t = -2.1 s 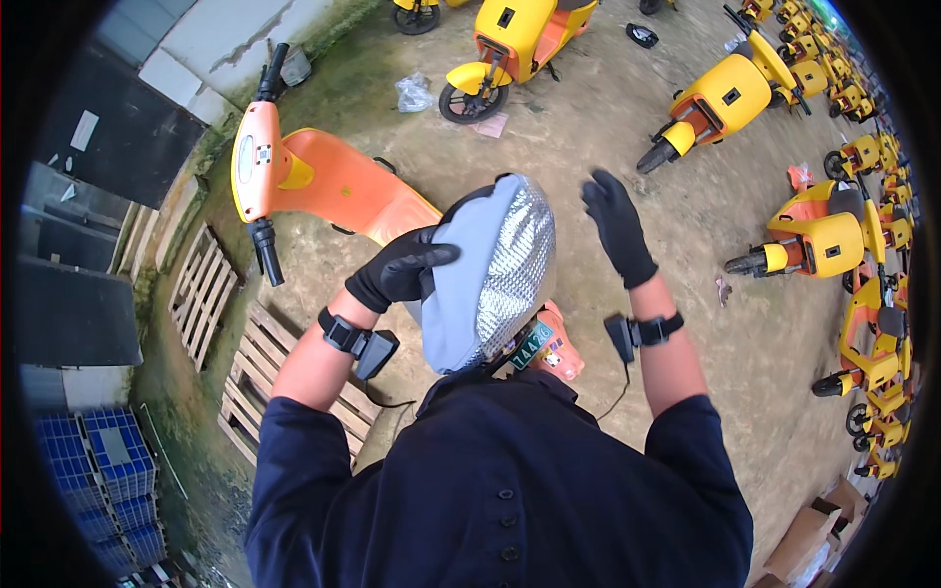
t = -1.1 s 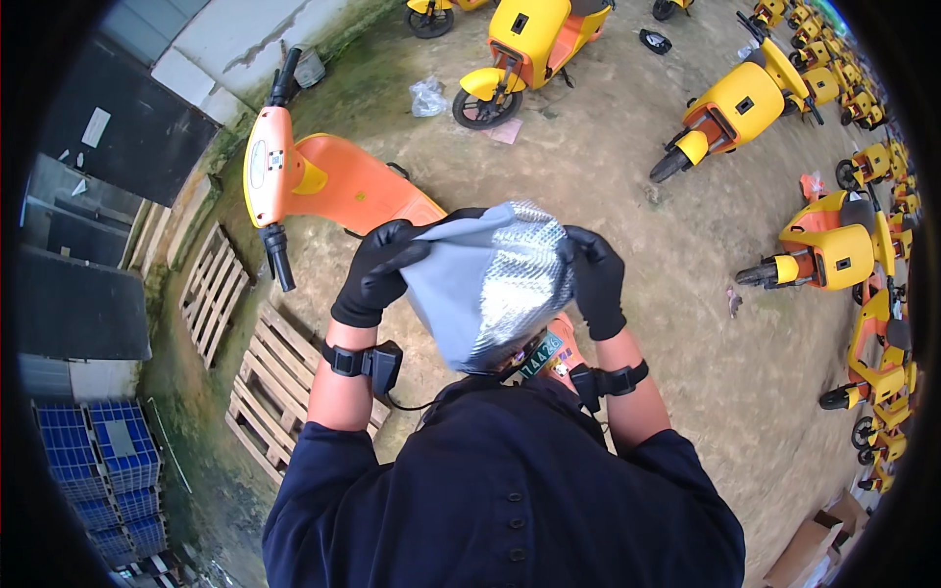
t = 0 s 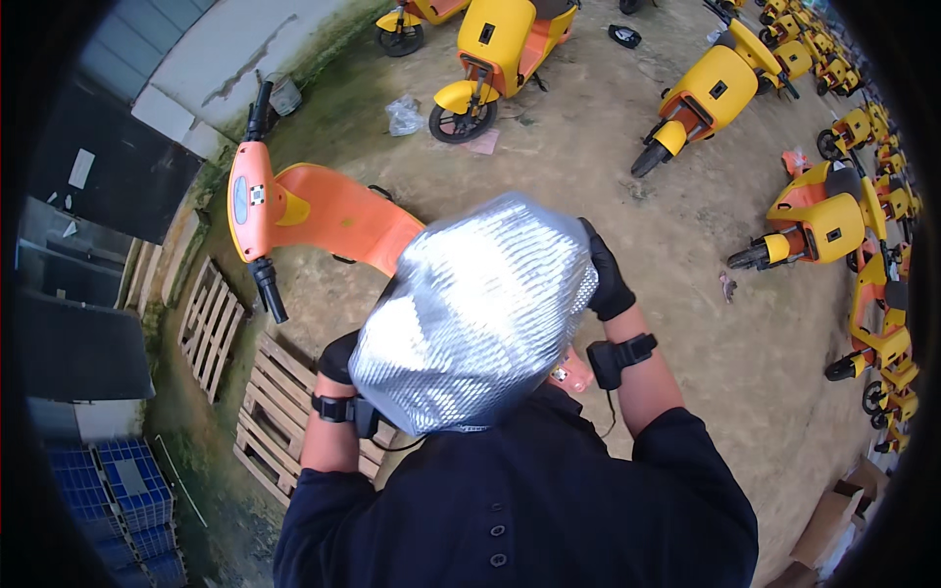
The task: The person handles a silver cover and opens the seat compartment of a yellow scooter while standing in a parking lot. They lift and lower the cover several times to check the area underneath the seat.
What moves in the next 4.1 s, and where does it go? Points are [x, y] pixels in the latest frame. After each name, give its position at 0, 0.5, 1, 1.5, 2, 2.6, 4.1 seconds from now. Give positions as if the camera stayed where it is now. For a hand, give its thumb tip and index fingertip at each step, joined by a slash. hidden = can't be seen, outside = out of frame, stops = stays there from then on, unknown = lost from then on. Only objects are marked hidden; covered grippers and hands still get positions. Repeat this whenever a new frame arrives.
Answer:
silver and grey seat cover: [478, 313] [492, 345] [523, 352] [504, 336] [490, 344] [504, 367] [473, 327]
left hand: [367, 322]/[386, 293] [407, 311]/[413, 307] [457, 308]/[490, 250] [450, 277]/[462, 274] [445, 267]/[440, 277] [435, 335]/[442, 324] [415, 319]/[419, 316]
right hand: [574, 249]/[557, 227] [556, 254]/[517, 273] [521, 245]/[508, 266] [549, 311]/[509, 277] [572, 364]/[491, 283] [568, 302]/[550, 286] [461, 260]/[468, 261]

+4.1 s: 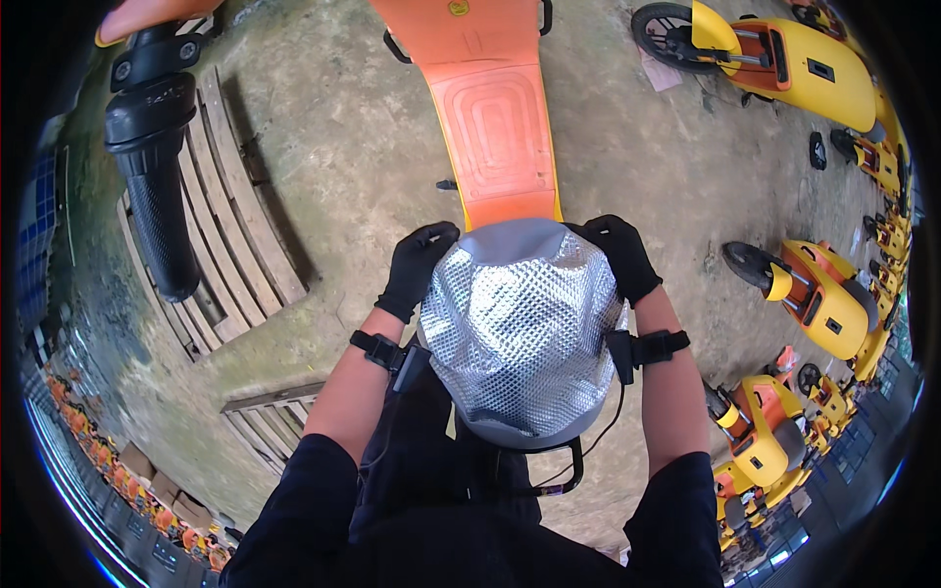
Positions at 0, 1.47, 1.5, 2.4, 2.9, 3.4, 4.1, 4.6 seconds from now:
silver and grey seat cover: [520, 331] [527, 346] [527, 346] [523, 352] [532, 341] [531, 343] [533, 346] [537, 348]
left hand: [447, 237]/[453, 231] [448, 284]/[457, 247] [449, 282]/[457, 247] [428, 303]/[453, 324] [441, 299]/[457, 316] [438, 313]/[447, 323] [447, 330]/[448, 318] [438, 317]/[456, 324]
right hand: [579, 233]/[582, 236] [608, 297]/[588, 261] [607, 295]/[590, 260] [616, 301]/[606, 323] [610, 314]/[612, 301] [616, 317]/[619, 303] [623, 317]/[626, 305] [627, 324]/[623, 331]

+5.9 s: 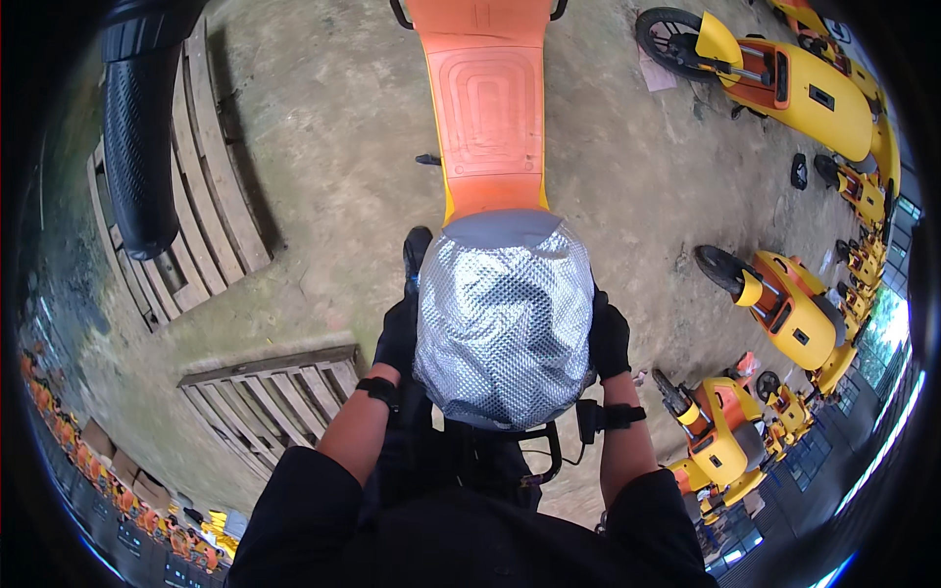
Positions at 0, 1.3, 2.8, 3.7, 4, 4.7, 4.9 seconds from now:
silver and grey seat cover: [504, 320] [504, 320] [497, 320] [502, 324] [497, 324] [493, 312] [487, 312]
left hand: [413, 295]/[419, 309] [413, 288]/[422, 307] [411, 307]/[416, 320] [418, 306]/[416, 294] [417, 324]/[408, 301] [416, 370]/[419, 338] [404, 375]/[412, 344]
right hand: [593, 308]/[595, 304] [594, 308]/[599, 310] [587, 310]/[593, 304] [590, 336]/[598, 325] [592, 324]/[598, 315] [598, 316]/[589, 302] [613, 306]/[582, 294]

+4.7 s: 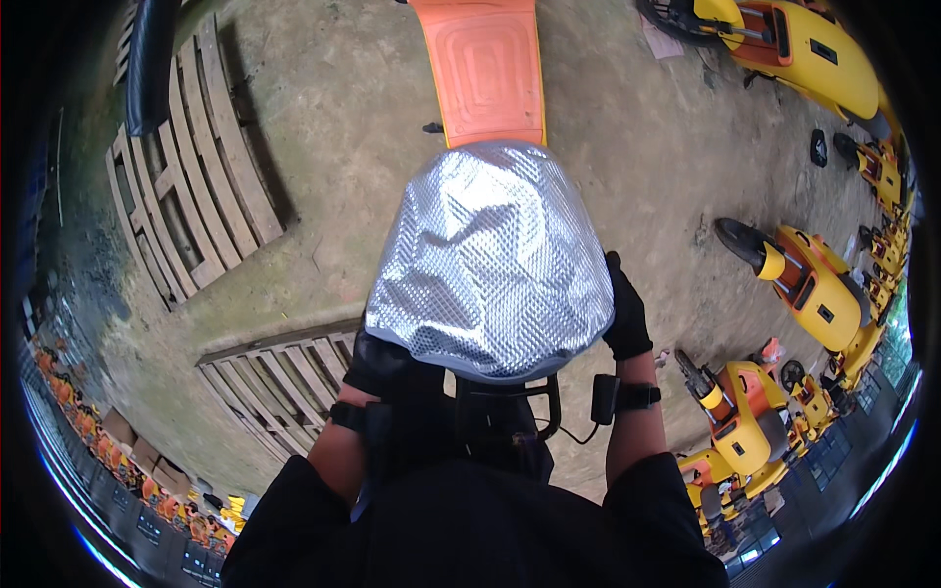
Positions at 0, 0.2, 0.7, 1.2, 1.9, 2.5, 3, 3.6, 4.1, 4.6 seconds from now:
silver and grey seat cover: [491, 265] [481, 261] [492, 255] [491, 251] [490, 262] [489, 254] [488, 244] [492, 250] [494, 259] [498, 188]
grey hinged scooter seat: hidden hidden [511, 340] hidden hidden hidden hidden hidden [494, 289] [494, 248]
left hand: [411, 323]/[417, 293] [397, 326]/[408, 297] [419, 335]/[408, 296] [410, 309]/[419, 294] [453, 355]/[432, 315] [443, 350]/[437, 321] [436, 341]/[431, 316] [440, 337]/[440, 320] [399, 346]/[405, 338] [509, 306]/[504, 253]
right hand: [603, 270]/[595, 258] [615, 255]/[583, 244] [611, 255]/[575, 242] [578, 303]/[590, 274] [546, 333]/[585, 281] [561, 306]/[566, 281] [580, 302]/[581, 287] [582, 312]/[568, 315] [621, 272]/[585, 302] [608, 208]/[607, 224]

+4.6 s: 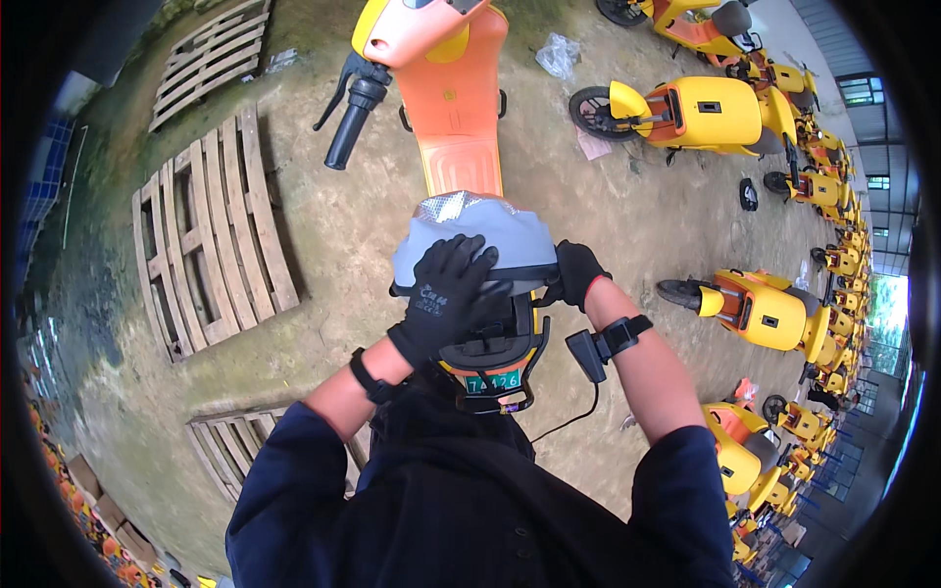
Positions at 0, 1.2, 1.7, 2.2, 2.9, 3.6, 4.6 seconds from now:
silver and grey seat cover: [478, 238] [489, 194] [488, 179] [487, 172] [488, 167] [459, 161] [468, 159]
grey hinged scooter seat: [478, 265] [493, 228] [484, 212] [481, 209] [482, 209] [459, 194] [467, 190]
left hand: [489, 284]/[484, 251] [465, 211]/[460, 182] [466, 192]/[461, 164] [465, 180]/[459, 153] [458, 169]/[449, 145] [461, 192]/[461, 170] [443, 167]/[446, 154]
right hand: [543, 253]/[545, 265] [835, 425]/[838, 407] [527, 519]/[525, 513] [583, 557]/[583, 552] [590, 153]/[588, 122] [511, 177]/[512, 158] [501, 175]/[501, 157]

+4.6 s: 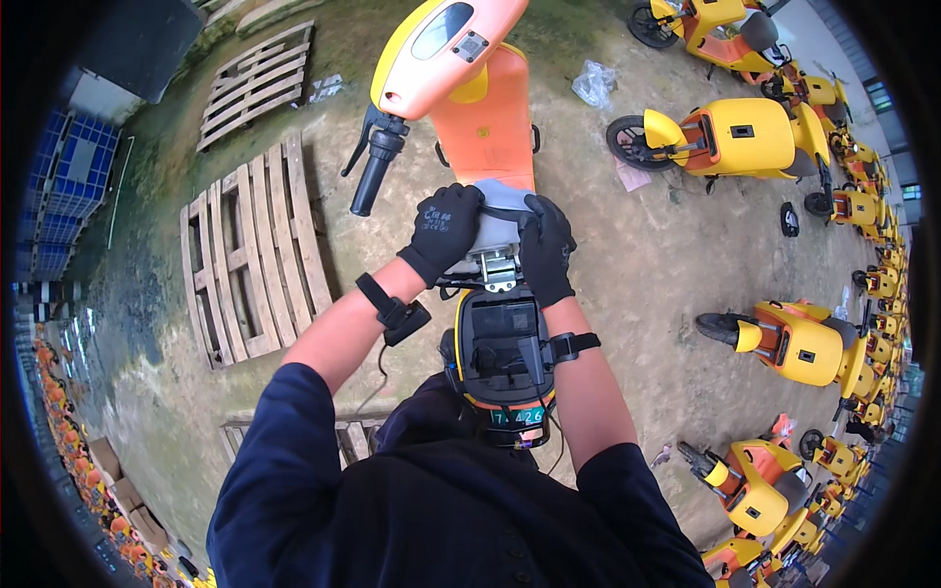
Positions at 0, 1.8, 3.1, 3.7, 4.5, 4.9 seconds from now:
silver and grey seat cover: [497, 203] [502, 213] [460, 224] [466, 223] [473, 219] [492, 213]
grey hinged scooter seat: [494, 235] [504, 242] [461, 254] [457, 255] [477, 249] [498, 246]
left hand: [473, 211]/[476, 198] [490, 208]/[491, 209] [428, 263]/[423, 243] [421, 241]/[430, 244] [470, 254]/[460, 223] [481, 241]/[482, 224]
right hand: [529, 220]/[530, 201] [557, 239]/[551, 245] [461, 229]/[460, 222] [468, 239]/[465, 235] [487, 239]/[490, 220] [539, 235]/[536, 211]

